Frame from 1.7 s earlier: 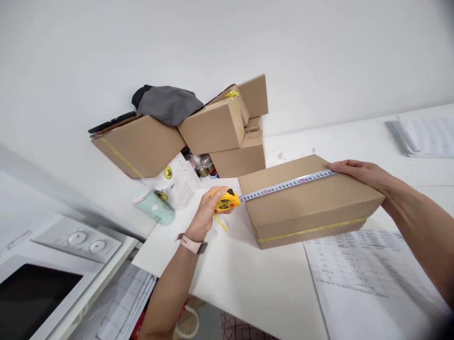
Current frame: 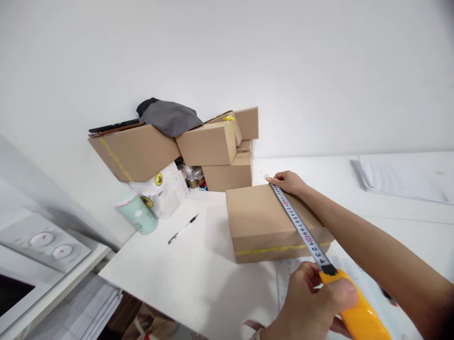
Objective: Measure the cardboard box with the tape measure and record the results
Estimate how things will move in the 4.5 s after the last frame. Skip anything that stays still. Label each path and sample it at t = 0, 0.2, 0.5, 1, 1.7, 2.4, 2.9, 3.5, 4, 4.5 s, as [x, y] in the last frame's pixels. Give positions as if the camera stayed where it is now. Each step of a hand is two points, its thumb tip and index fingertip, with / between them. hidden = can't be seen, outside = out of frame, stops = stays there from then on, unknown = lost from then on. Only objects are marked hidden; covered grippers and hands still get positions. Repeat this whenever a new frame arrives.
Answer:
closed cardboard box with yellow tape: [273, 222] [273, 222] [273, 222] [277, 218] [276, 194] [274, 194] [273, 197] [276, 214] stops
yellow tape measure: [353, 307] [353, 307] [335, 312] [233, 269] [275, 260] [292, 288] [299, 294] outside outside [264, 318]
right hand: [264, 179]/[279, 186] [265, 181]/[279, 187] [278, 166]/[281, 177] [328, 198]/[314, 197] [289, 159]/[292, 175] [275, 164]/[287, 172] [277, 163]/[288, 173] [356, 222]/[326, 215] unknown

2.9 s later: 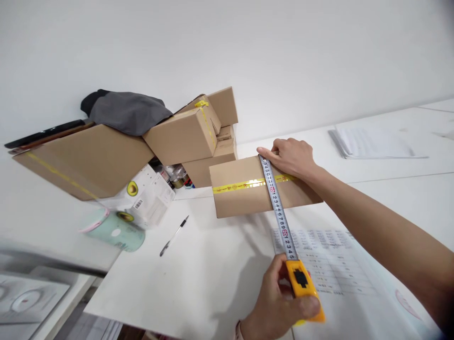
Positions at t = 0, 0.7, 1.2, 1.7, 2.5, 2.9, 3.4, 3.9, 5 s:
closed cardboard box with yellow tape: [261, 186] [267, 205] [267, 205] [267, 205] [267, 205] [267, 205] [270, 182] [278, 181] [278, 181]
yellow tape measure: [304, 289] outside outside [272, 319] [225, 264] stops
red and black pen: [417, 305] [417, 305] [417, 305] [417, 305] [399, 229] [345, 232] [258, 192] [260, 204] [265, 209]
left hand: [327, 317]/[304, 271] outside outside [280, 335]/[248, 275] outside/[304, 285] outside/[310, 282] outside/[308, 279] [324, 331]/[303, 268] [314, 304]/[298, 259]
right hand: [260, 148]/[273, 157] [354, 203]/[319, 198] unknown

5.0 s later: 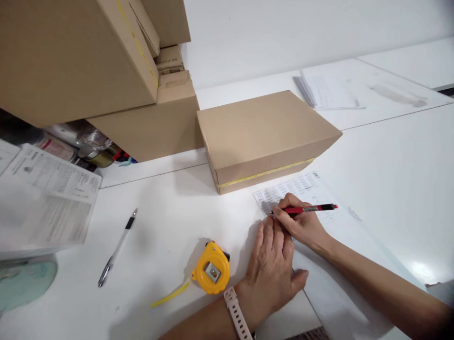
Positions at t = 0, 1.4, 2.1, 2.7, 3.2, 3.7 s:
red and black pen: [305, 209] [305, 207] [304, 207] [305, 206] [334, 216] [334, 220]
left hand: [310, 271]/[288, 228] [305, 267]/[287, 229] [306, 267]/[288, 228] [306, 268]/[288, 229] [305, 267]/[287, 231] [263, 262]/[259, 245]
right hand: [272, 206]/[281, 215] [275, 206]/[284, 214] [276, 206]/[284, 214] [275, 206]/[285, 214] [315, 205]/[308, 198] [343, 210]/[325, 197]

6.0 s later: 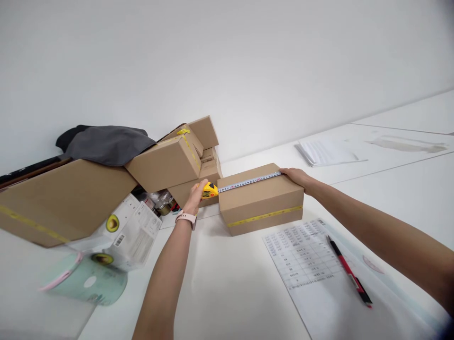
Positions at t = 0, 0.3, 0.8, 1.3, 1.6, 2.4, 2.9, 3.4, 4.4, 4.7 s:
yellow tape measure: [209, 192] [209, 192] [215, 197] [285, 232] [286, 220] [224, 240] [218, 215] [293, 265] [308, 245] [302, 247]
right hand: [278, 170]/[279, 176] [278, 170]/[280, 178] [283, 156]/[284, 166] unknown

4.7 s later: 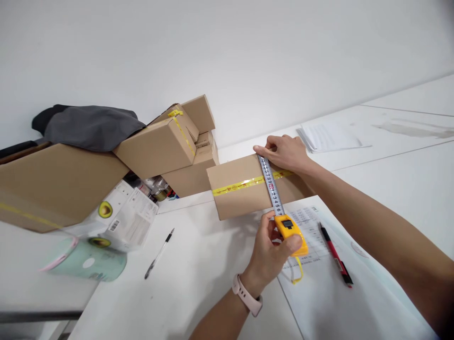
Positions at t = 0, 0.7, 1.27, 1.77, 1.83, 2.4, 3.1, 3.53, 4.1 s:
closed cardboard box with yellow tape: [255, 183] [259, 185] [257, 185] [254, 189] [255, 195] [263, 190] stops
yellow tape measure: [291, 234] [297, 236] [298, 235] [294, 253] [299, 275] outside [267, 282] [248, 260] [248, 260]
red and black pen: [336, 254] [336, 254] [336, 254] [336, 254] [336, 254] [336, 254] [335, 254] [319, 276] [289, 230]
left hand: [304, 237]/[286, 215] [309, 236]/[290, 217] [312, 239]/[285, 213] [306, 262]/[283, 231] [314, 292]/[288, 249] outside/[304, 323] [270, 297]/[269, 257] [292, 308]/[283, 261] [319, 336]/[292, 267]
right hand: [254, 147]/[271, 154] [261, 143]/[274, 155] [257, 149]/[269, 155] [259, 150]/[271, 159] [262, 156]/[274, 164] [319, 215]/[305, 224] [318, 234]/[327, 231] [327, 261]/[317, 252] [267, 228]/[269, 231]

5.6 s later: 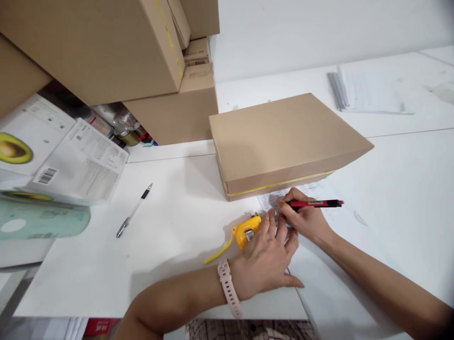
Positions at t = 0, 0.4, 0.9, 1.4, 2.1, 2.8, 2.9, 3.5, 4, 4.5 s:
yellow tape measure: [248, 232] [248, 232] [248, 232] [248, 232] [248, 232] [248, 232] [248, 232] [333, 325] [238, 250] [182, 154]
red and black pen: [311, 204] [311, 204] [312, 202] [314, 202] [312, 201] [341, 230] [336, 231] stops
left hand: [308, 287]/[294, 226] [308, 287]/[293, 227] [306, 287]/[293, 227] [306, 286]/[292, 228] [307, 287]/[292, 228] [305, 285]/[294, 230] [299, 273]/[295, 230] outside/[319, 275] [245, 255]/[225, 206] [172, 130]/[176, 140]
right hand: [277, 201]/[287, 208] [278, 200]/[288, 208] [279, 199]/[288, 207] [280, 201]/[289, 207] [280, 200]/[290, 206] [335, 219]/[318, 207] [345, 219]/[323, 205] [350, 261]/[311, 253] outside/[436, 176] unknown

